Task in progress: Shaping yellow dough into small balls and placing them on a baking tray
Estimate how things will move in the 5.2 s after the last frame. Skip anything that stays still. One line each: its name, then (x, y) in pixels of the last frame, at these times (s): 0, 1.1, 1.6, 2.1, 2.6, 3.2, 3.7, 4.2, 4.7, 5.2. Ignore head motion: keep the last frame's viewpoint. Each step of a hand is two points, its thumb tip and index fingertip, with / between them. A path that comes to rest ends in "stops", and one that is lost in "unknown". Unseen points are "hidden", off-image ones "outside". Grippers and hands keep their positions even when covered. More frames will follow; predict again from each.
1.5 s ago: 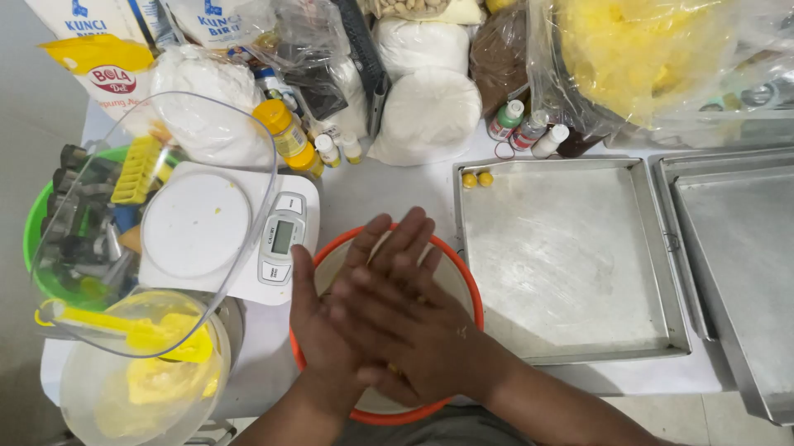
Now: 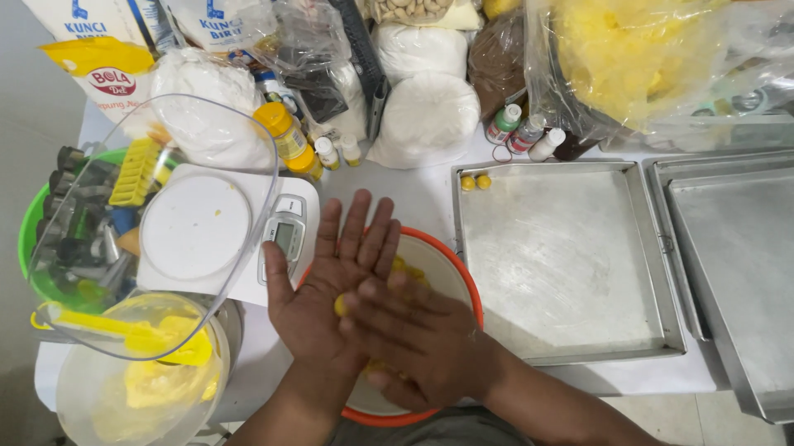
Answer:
small yellow dough ball: (341, 305) hidden hidden hidden (351, 320) (356, 308) (361, 297) (360, 289) (342, 311) (352, 325)
left hand: (268, 243)/(336, 206) (300, 239)/(388, 211) (288, 245)/(366, 213) (278, 244)/(348, 214) (310, 242)/(389, 212) (330, 241)/(421, 219) (306, 246)/(392, 214) (292, 245)/(369, 208) (268, 244)/(333, 203) (297, 251)/(365, 217)
right hand: (372, 375)/(344, 323) (379, 333)/(359, 282) (384, 340)/(358, 300) (375, 387)/(337, 348) (354, 401)/(317, 354) (384, 351)/(356, 294) (383, 346)/(362, 282) (392, 332)/(370, 277) (376, 376)/(346, 329) (393, 380)/(350, 338)

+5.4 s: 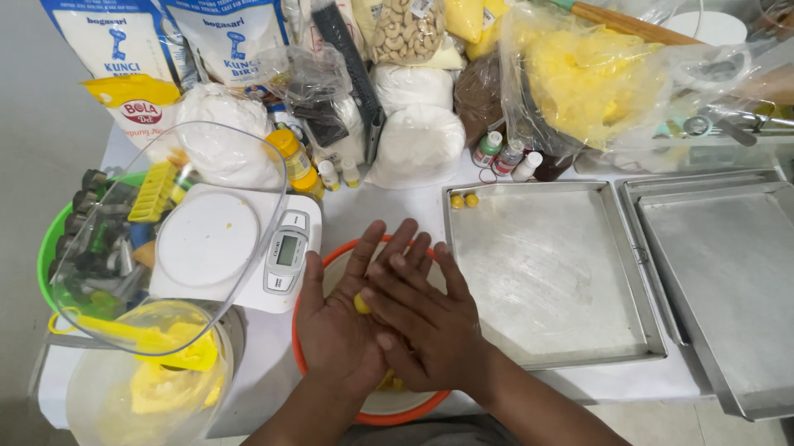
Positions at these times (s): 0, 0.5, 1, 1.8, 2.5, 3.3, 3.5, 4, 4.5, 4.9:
small yellow dough ball: (362, 302) (453, 257) (492, 194) stops
left hand: (310, 252)/(380, 227) (320, 256)/(403, 232) (273, 253)/(355, 227) (266, 254)/(331, 235) (259, 255)/(326, 237) (270, 248)/(331, 234) stops
right hand: (386, 332)/(364, 293) (448, 269)/(454, 248) (497, 202)/(498, 191) (434, 267)/(419, 265) (385, 330)/(387, 310) (385, 331)/(378, 312) (383, 331)/(378, 313) (386, 328)/(382, 314) (385, 331)/(386, 312) (380, 344)/(383, 329)

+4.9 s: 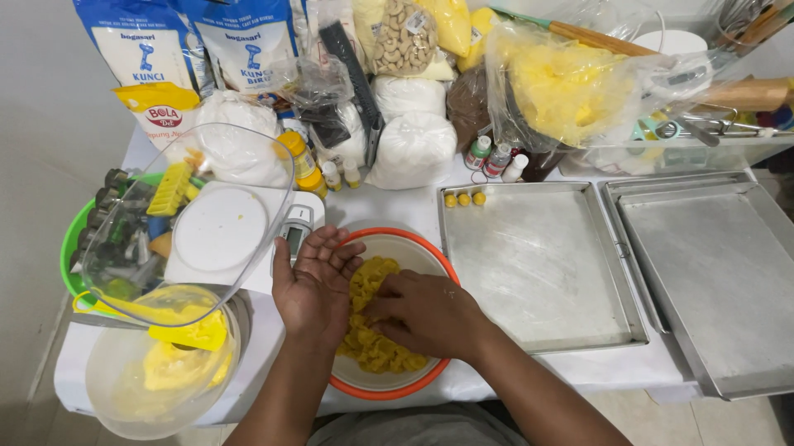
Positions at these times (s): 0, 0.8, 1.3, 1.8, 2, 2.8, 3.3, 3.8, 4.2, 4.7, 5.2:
left hand: (274, 243)/(331, 231) (288, 237)/(340, 235) (311, 219)/(370, 211) (281, 224)/(341, 198) (285, 225)/(342, 200) (290, 225)/(336, 199) (290, 223)/(349, 197) (293, 223)/(357, 200) (287, 224)/(345, 200) (300, 222)/(366, 203) (325, 223)/(386, 214)
right hand: (377, 328)/(380, 315) (385, 305)/(376, 294) (340, 270)/(337, 253) (349, 285)/(337, 243) (338, 325)/(316, 271) (354, 308)/(335, 269) (349, 336)/(327, 293) (349, 349)/(315, 314) (351, 344)/(320, 308) (348, 334)/(322, 290) (348, 316)/(328, 268)

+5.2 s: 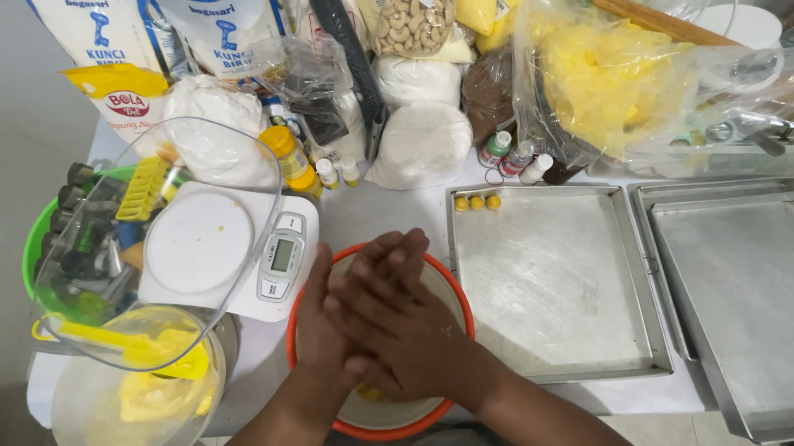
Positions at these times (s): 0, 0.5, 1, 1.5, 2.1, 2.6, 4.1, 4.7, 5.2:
left hand: (324, 245)/(396, 237) (299, 243)/(382, 230) (295, 244)/(373, 227) (318, 249)/(370, 246) (319, 283)/(412, 246) (316, 278)/(416, 235) (309, 269)/(378, 226) (278, 253)/(367, 206) (347, 248)/(393, 227)
right hand: (351, 363)/(328, 302) (355, 348)/(337, 291) (370, 327)/(349, 285) (373, 347)/(346, 301) (301, 444)/(263, 318) (318, 396)/(261, 302) (323, 390)/(292, 309) (296, 440)/(249, 361) (353, 347)/(319, 271)

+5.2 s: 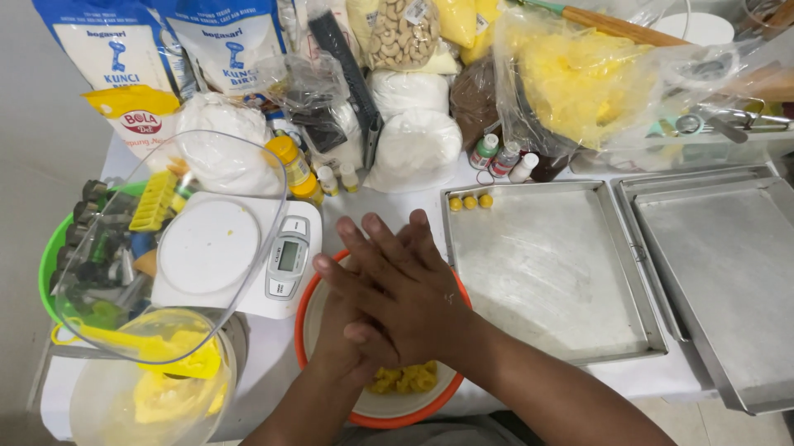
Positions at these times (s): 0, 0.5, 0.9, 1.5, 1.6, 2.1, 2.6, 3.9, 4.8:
small yellow dough ball: hidden hidden hidden hidden hidden hidden (345, 295) (330, 303) hidden
left hand: (348, 245)/(389, 226) (313, 240)/(355, 233) (298, 246)/(361, 228) (283, 245)/(343, 217) (302, 245)/(370, 221) (295, 245)/(368, 218) (268, 250)/(330, 209) (279, 248)/(338, 212) (298, 246)/(370, 215)
right hand: (356, 331)/(323, 264) (361, 327)/(340, 272) (365, 331)/(339, 289) (362, 356)/(329, 323) (358, 359)/(322, 325) (372, 313)/(347, 278) (381, 335)/(347, 301) (364, 364)/(320, 331) (354, 357)/(320, 321)

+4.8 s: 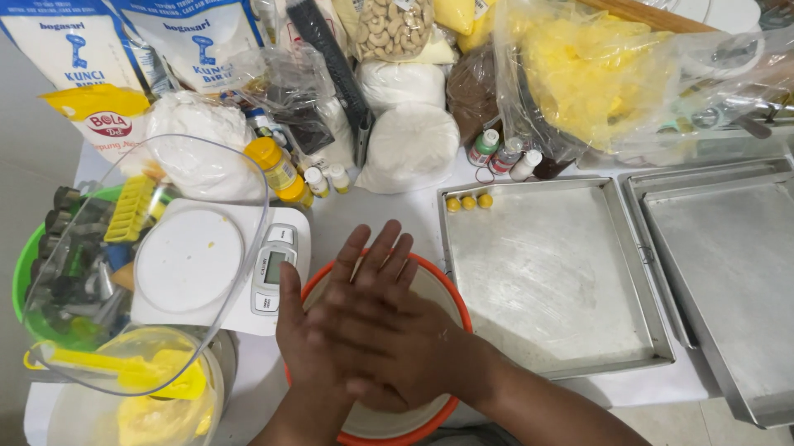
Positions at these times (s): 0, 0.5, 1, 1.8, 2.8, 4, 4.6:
left hand: (286, 262)/(365, 227) (266, 262)/(342, 222) (255, 267)/(322, 221) (279, 257)/(359, 220) (263, 263)/(328, 218) (254, 260)/(320, 218) (272, 262)/(352, 225)
right hand: (350, 385)/(313, 344) (360, 337)/(335, 292) (370, 340)/(341, 305) (379, 344)/(345, 301) (359, 389)/(314, 357) (365, 380)/(329, 345) (353, 350)/(322, 308)

